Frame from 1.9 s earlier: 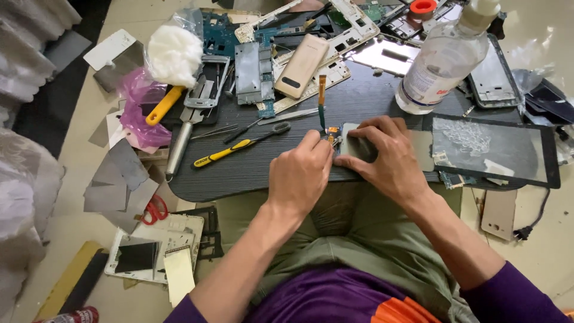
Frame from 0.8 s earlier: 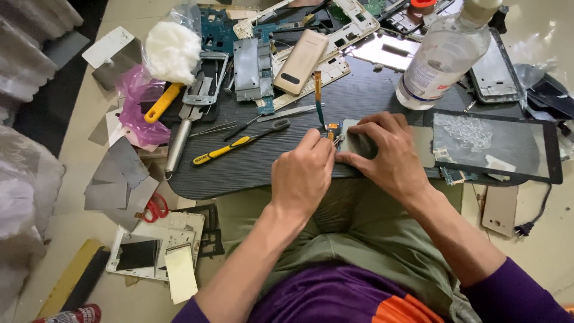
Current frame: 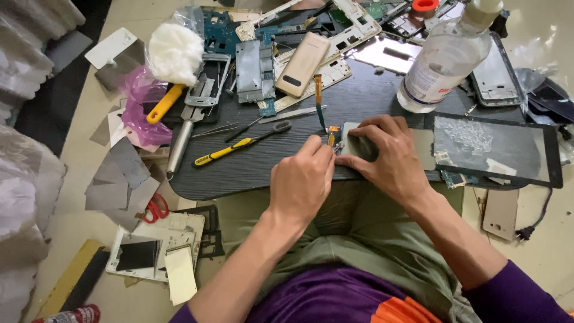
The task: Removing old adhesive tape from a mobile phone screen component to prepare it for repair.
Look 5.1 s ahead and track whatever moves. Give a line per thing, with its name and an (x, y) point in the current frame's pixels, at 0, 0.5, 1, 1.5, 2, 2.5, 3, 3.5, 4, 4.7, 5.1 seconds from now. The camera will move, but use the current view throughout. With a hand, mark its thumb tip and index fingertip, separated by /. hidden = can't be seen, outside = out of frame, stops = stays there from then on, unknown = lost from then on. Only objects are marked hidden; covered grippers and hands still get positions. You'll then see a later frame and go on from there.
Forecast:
curved metal tweezers: (335, 149) (335, 147) (332, 142) (332, 149) (332, 151) (332, 147) (325, 145) (332, 142) (335, 141) (334, 134) (325, 140)
small cotton wad: (340, 145) (341, 142) (340, 135) (340, 145) (340, 145) (340, 141) (339, 135) (340, 136) (342, 134) (341, 128) (338, 128)
left hand: (329, 154)/(325, 157) (331, 154)/(329, 155) (332, 147)/(328, 149) (332, 156)/(329, 157) (332, 158)/(328, 160) (332, 153)/(327, 155) (328, 146)/(325, 149) (330, 147)/(325, 151) (333, 145)/(329, 148) (331, 140)/(328, 141) (330, 136)/(328, 141)

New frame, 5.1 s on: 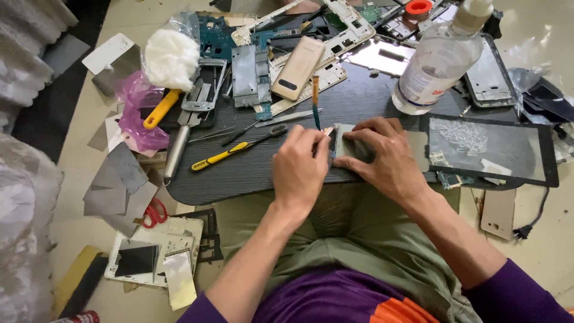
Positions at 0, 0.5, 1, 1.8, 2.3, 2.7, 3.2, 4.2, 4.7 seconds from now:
gray phone screen panel with flex cable: (381, 148) (380, 150) (379, 149) (377, 147) (378, 147) (375, 146) (367, 154) (342, 166) (344, 163)
curved metal tweezers: (321, 142) (320, 146) (321, 153) (321, 169) (319, 164) (291, 155) (288, 151) (280, 143) (274, 153)
small cotton wad: (335, 129) (334, 134) (332, 144) (333, 163) (332, 157) (308, 140) (304, 139) (296, 135) (301, 135)
left hand: (326, 137)/(324, 143) (327, 147)/(322, 149) (323, 156)/(319, 160) (317, 167)/(310, 180) (318, 164)/(313, 174) (297, 154)/(291, 155) (295, 152)/(286, 148) (284, 145)/(278, 140) (218, 140)/(224, 128)
right hand: (337, 158)/(346, 136) (336, 159)/(344, 138) (340, 156)/(343, 140) (351, 149)/(346, 138) (349, 148)/(345, 139) (342, 154)/(345, 127) (333, 147)/(356, 117) (362, 125)/(360, 126) (366, 123)/(367, 123)

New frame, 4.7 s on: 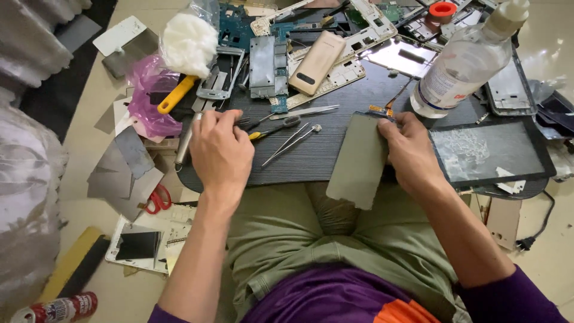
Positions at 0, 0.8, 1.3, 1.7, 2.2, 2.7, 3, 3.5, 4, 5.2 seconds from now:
gray phone screen panel with flex cable: (359, 160) (362, 162) (361, 163) (360, 163) (360, 160) (362, 164) (362, 163) (365, 168) (364, 168) (367, 175)
curved metal tweezers: (289, 145) (289, 145) (289, 145) (289, 145) (289, 145) (299, 141) (301, 144) (301, 143) (300, 142) (324, 151)
yellow and black toothbrush: (256, 135) (256, 135) (267, 134) (239, 128) (235, 127) (232, 132) stops
left hand: (233, 127)/(240, 116) (257, 111)/(257, 111) (278, 133)/(273, 129) (246, 116)/(241, 116) (242, 117)/(230, 114) (303, 150)/(294, 139) (304, 150)/(298, 142) (307, 149)/(297, 142) (304, 147)/(297, 141) (329, 152)/(327, 147)
right hand: (386, 120)/(385, 120) (385, 121)/(383, 121) (385, 123)/(380, 123) (386, 123)/(381, 123) (376, 122)/(378, 122) (366, 117)/(369, 125) (366, 115)/(368, 125) (369, 121)/(368, 124) (365, 123)/(368, 124) (357, 134)/(362, 131)

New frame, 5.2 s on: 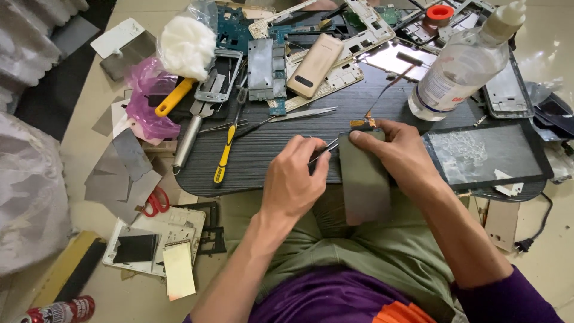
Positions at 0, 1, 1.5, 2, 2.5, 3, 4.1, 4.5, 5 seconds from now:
gray phone screen panel with flex cable: (364, 177) (371, 181) (371, 179) (371, 179) (369, 179) (370, 181) (370, 179) (369, 178) (376, 176)
curved metal tweezers: (321, 153) (317, 150) (316, 148) (314, 148) (316, 144) (313, 148) (317, 143) stops
left hand: (326, 154)/(324, 149) (321, 151)/(321, 144) stops

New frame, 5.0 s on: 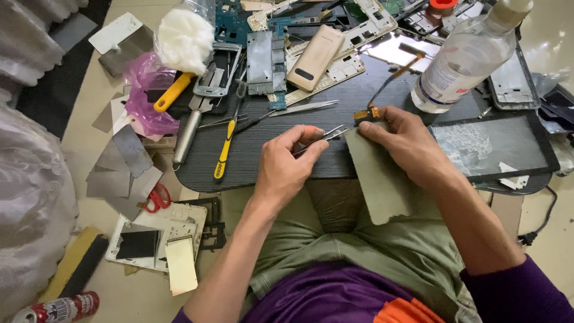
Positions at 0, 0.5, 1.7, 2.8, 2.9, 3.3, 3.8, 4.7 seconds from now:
gray phone screen panel with flex cable: (380, 171) (392, 177) stops
left hand: (324, 143)/(322, 135) (321, 153)/(324, 143) (322, 155)/(322, 146) (321, 151)/(322, 144) (321, 154)/(322, 145) (320, 154)/(322, 145) (319, 153)/(322, 145) (324, 154)/(326, 142)
right hand: (362, 124)/(362, 125) (364, 133)/(362, 131) (364, 136)/(362, 136) (363, 138)/(361, 139) (363, 136)/(361, 137) stops

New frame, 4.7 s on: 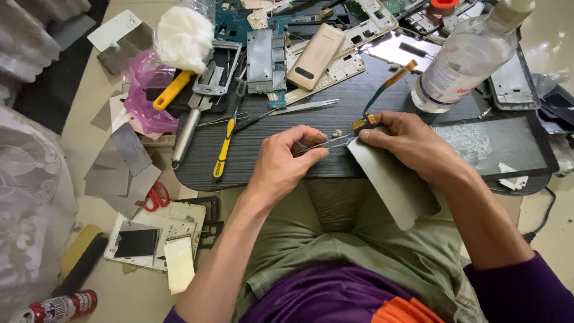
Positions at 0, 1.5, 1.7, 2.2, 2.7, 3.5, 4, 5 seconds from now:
gray phone screen panel with flex cable: (392, 179) (380, 173) (380, 174) (369, 157) (357, 164) (359, 166) (362, 167) (356, 158)
curved metal tweezers: (324, 144) (332, 133) (332, 134) (328, 132) (332, 127) (335, 135) stops
gold phone: (317, 57) (317, 57) (317, 57) (317, 57) (317, 57) (325, 52) (273, 41) (268, 55)
left hand: (324, 154)/(325, 142) (333, 140)/(332, 128) (332, 139)/(330, 128) (335, 127)/(327, 117) (344, 134)/(339, 128) (328, 77)/(305, 52) (283, 65)/(258, 55) (356, 134)/(337, 118)
right hand: (361, 135)/(363, 134) (364, 137)/(359, 127) (362, 140)/(359, 129) (375, 126)/(369, 109) (365, 134)/(360, 113) (370, 133)/(365, 116) (371, 135)/(366, 116) (368, 132)/(370, 107)

